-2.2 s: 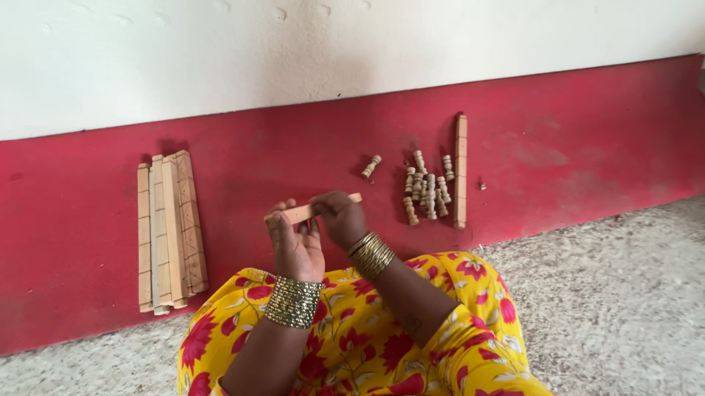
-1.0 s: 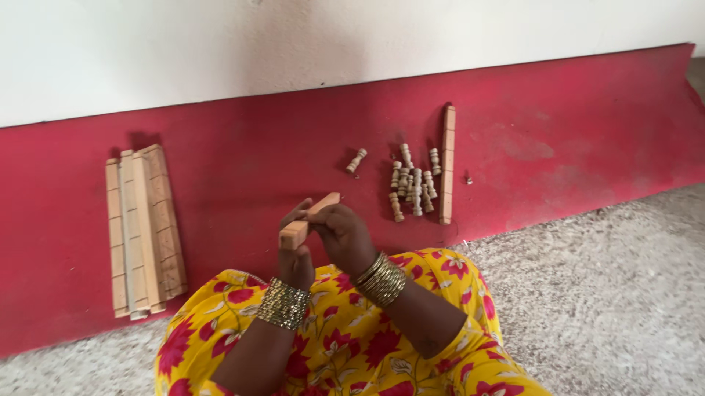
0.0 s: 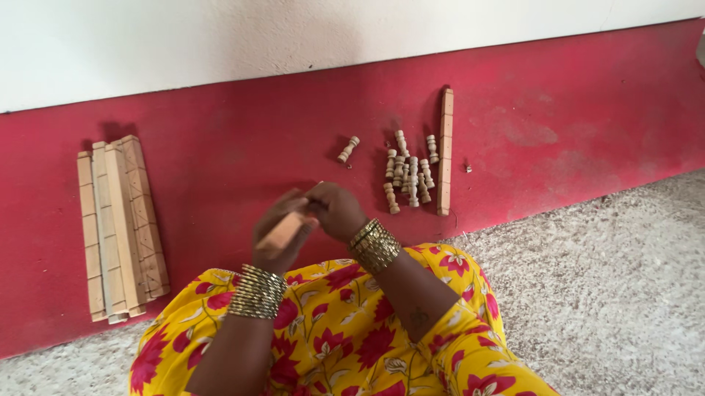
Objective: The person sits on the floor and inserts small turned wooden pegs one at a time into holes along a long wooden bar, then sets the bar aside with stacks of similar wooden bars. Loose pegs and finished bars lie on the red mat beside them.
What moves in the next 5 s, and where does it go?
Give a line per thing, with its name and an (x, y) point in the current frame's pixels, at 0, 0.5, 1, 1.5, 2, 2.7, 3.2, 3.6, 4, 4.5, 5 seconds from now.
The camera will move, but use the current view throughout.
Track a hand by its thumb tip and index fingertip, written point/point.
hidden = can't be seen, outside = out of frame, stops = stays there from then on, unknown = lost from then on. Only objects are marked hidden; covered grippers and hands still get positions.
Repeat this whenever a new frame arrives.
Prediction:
long grooved wooden bar: (290, 223) (266, 215) (260, 218) (266, 215) (270, 214) (261, 213) (266, 211) (281, 197) (276, 197) (274, 204) (268, 201)
left hand: (316, 222)/(305, 198) (284, 201)/(280, 200) (259, 200)/(265, 201) (270, 199)/(277, 201) (274, 198)/(279, 200) (267, 198)/(272, 199) (276, 197)/(280, 199) (251, 209)/(277, 187) (240, 219)/(280, 185) (248, 224)/(288, 188) (238, 223)/(279, 187)
right hand: (311, 205)/(307, 200) (308, 200)/(306, 197) (303, 203)/(301, 198) (312, 196)/(313, 193) (320, 195)/(316, 193) (305, 205)/(299, 201) (305, 204)/(300, 199) (326, 186)/(323, 183) (308, 191)/(305, 186) (302, 201)/(298, 196) (298, 201)/(295, 195)

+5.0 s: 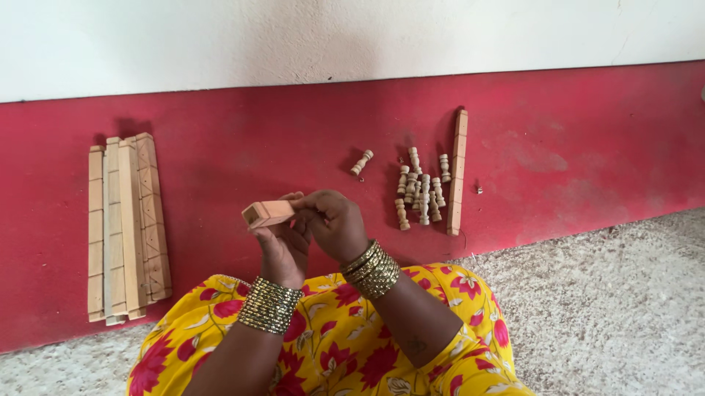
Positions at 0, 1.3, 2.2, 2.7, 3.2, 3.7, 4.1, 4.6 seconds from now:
long grooved wooden bar: (280, 210) (287, 204) (268, 208) (259, 210) (268, 207) (285, 215) (224, 203) (265, 171)
left hand: (249, 231)/(291, 197) (275, 216)/(284, 192) (230, 219)/(258, 200) (205, 226)/(242, 205) (196, 219)/(238, 203) (223, 228)/(234, 236) (239, 204)/(261, 187) (282, 199)/(291, 207)
right hand: (310, 211)/(307, 205) (325, 196)/(320, 192) (323, 193)/(319, 183) (326, 193)/(324, 171) (343, 190)/(342, 183) (286, 220)/(285, 208) (317, 201)/(318, 194) (308, 194)/(301, 189)

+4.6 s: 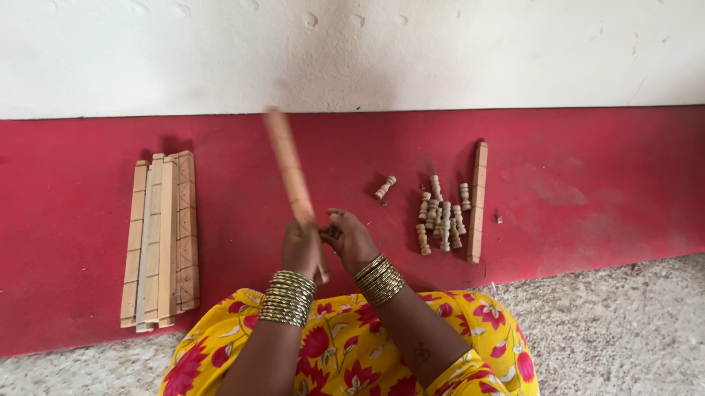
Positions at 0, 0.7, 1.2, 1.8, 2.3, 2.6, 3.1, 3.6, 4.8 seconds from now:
long grooved wooden bar: (296, 192) (364, 193) (396, 249) (264, 193) (147, 223) (160, 223) (165, 222) (144, 242) (144, 242)
left hand: (310, 220)/(317, 228) (357, 250)/(358, 253) (377, 267)/(386, 278) (259, 244)/(248, 219) (163, 263)/(148, 245) (177, 269)/(159, 248) (178, 275)/(171, 251) (217, 240)/(207, 220) (440, 237)/(438, 241)
right hand: (333, 217)/(326, 212) (361, 199)/(359, 204) (420, 182)/(416, 182) (262, 224)/(260, 240) (172, 256)/(174, 253) (207, 248)/(205, 243) (218, 249)/(215, 245) (373, 225)/(369, 219) (451, 217)/(452, 228)

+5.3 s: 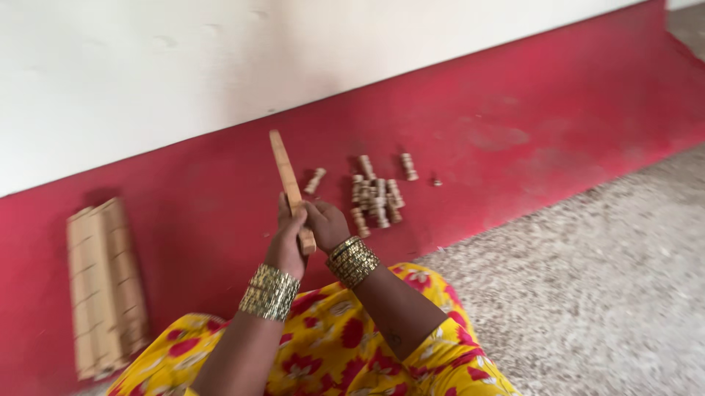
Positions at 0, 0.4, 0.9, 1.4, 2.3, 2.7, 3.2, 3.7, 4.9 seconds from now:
long grooved wooden bar: (292, 191) (250, 254) (230, 257) (239, 249) (222, 252) (221, 242) (219, 249) (227, 254) (228, 245)
left hand: (302, 214)/(297, 196) (241, 262)/(256, 236) (212, 276)/(214, 258) (209, 275)/(220, 276) (157, 268)/(172, 265) (177, 244)/(190, 242) (150, 255)/(153, 257) (164, 265)/(165, 265) (177, 247)/(169, 241)
right hand: (307, 202)/(301, 212) (279, 221)/(269, 230) (267, 252)/(261, 247) (240, 297)/(235, 269) (257, 250)/(267, 237) (229, 275)/(225, 241) (256, 247)/(263, 231) (244, 262)/(251, 242) (288, 236)/(286, 228)

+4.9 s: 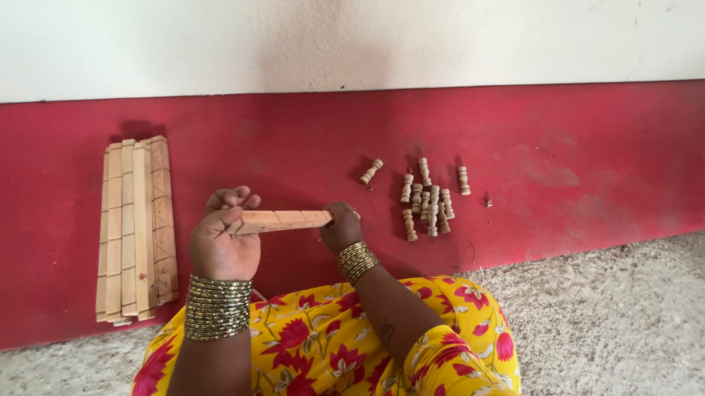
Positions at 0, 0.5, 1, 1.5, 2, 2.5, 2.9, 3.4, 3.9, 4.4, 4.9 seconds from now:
long grooved wooden bar: (286, 220) (297, 227) (276, 145) (345, 173) (351, 181) (310, 177) (358, 198) (321, 194) (344, 228) (319, 235) (299, 230)
left hand: (236, 209)/(230, 201) (242, 224)/(235, 221) (294, 199)/(319, 192) (335, 222)/(336, 206) (334, 253)/(332, 224) (320, 236)/(311, 214) (341, 261)/(353, 241) (320, 234)/(344, 251) (317, 257)/(335, 224) (279, 227)/(303, 246) (224, 230)/(285, 223)
right hand: (324, 220)/(324, 211) (290, 237)/(290, 216) (309, 203)/(318, 193) (375, 199)/(346, 196) (334, 200)/(332, 202) (308, 206)/(312, 205) (358, 135)/(359, 142) (315, 199)/(318, 205) (382, 182)/(373, 193) (323, 226)/(308, 224) (339, 219)/(339, 215)

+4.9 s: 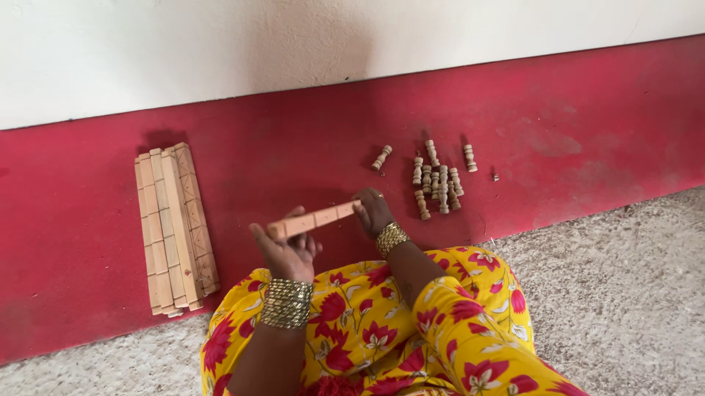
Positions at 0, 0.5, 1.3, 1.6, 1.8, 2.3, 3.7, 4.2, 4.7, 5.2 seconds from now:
long grooved wooden bar: (319, 218) (331, 211) (327, 211) (323, 212) (319, 207) (327, 211) (281, 196) (340, 210) (348, 222) (335, 231)
left hand: (253, 223)/(307, 213) (274, 217)/(300, 211) (277, 219)/(293, 207) (268, 221)/(289, 212) (261, 211)/(279, 203) (263, 221)/(275, 208) (281, 193)/(289, 188) (332, 203)/(345, 212) (338, 219)/(357, 224) (334, 246)/(333, 221)
right hand: (355, 204)/(353, 201) (312, 219)/(304, 212) (319, 217)/(313, 208) (324, 224)/(327, 205) (358, 206)/(356, 196) (299, 231)/(289, 204) (370, 229)/(378, 222) (370, 196)/(361, 197) (353, 260)/(333, 244) (354, 216)/(337, 219)

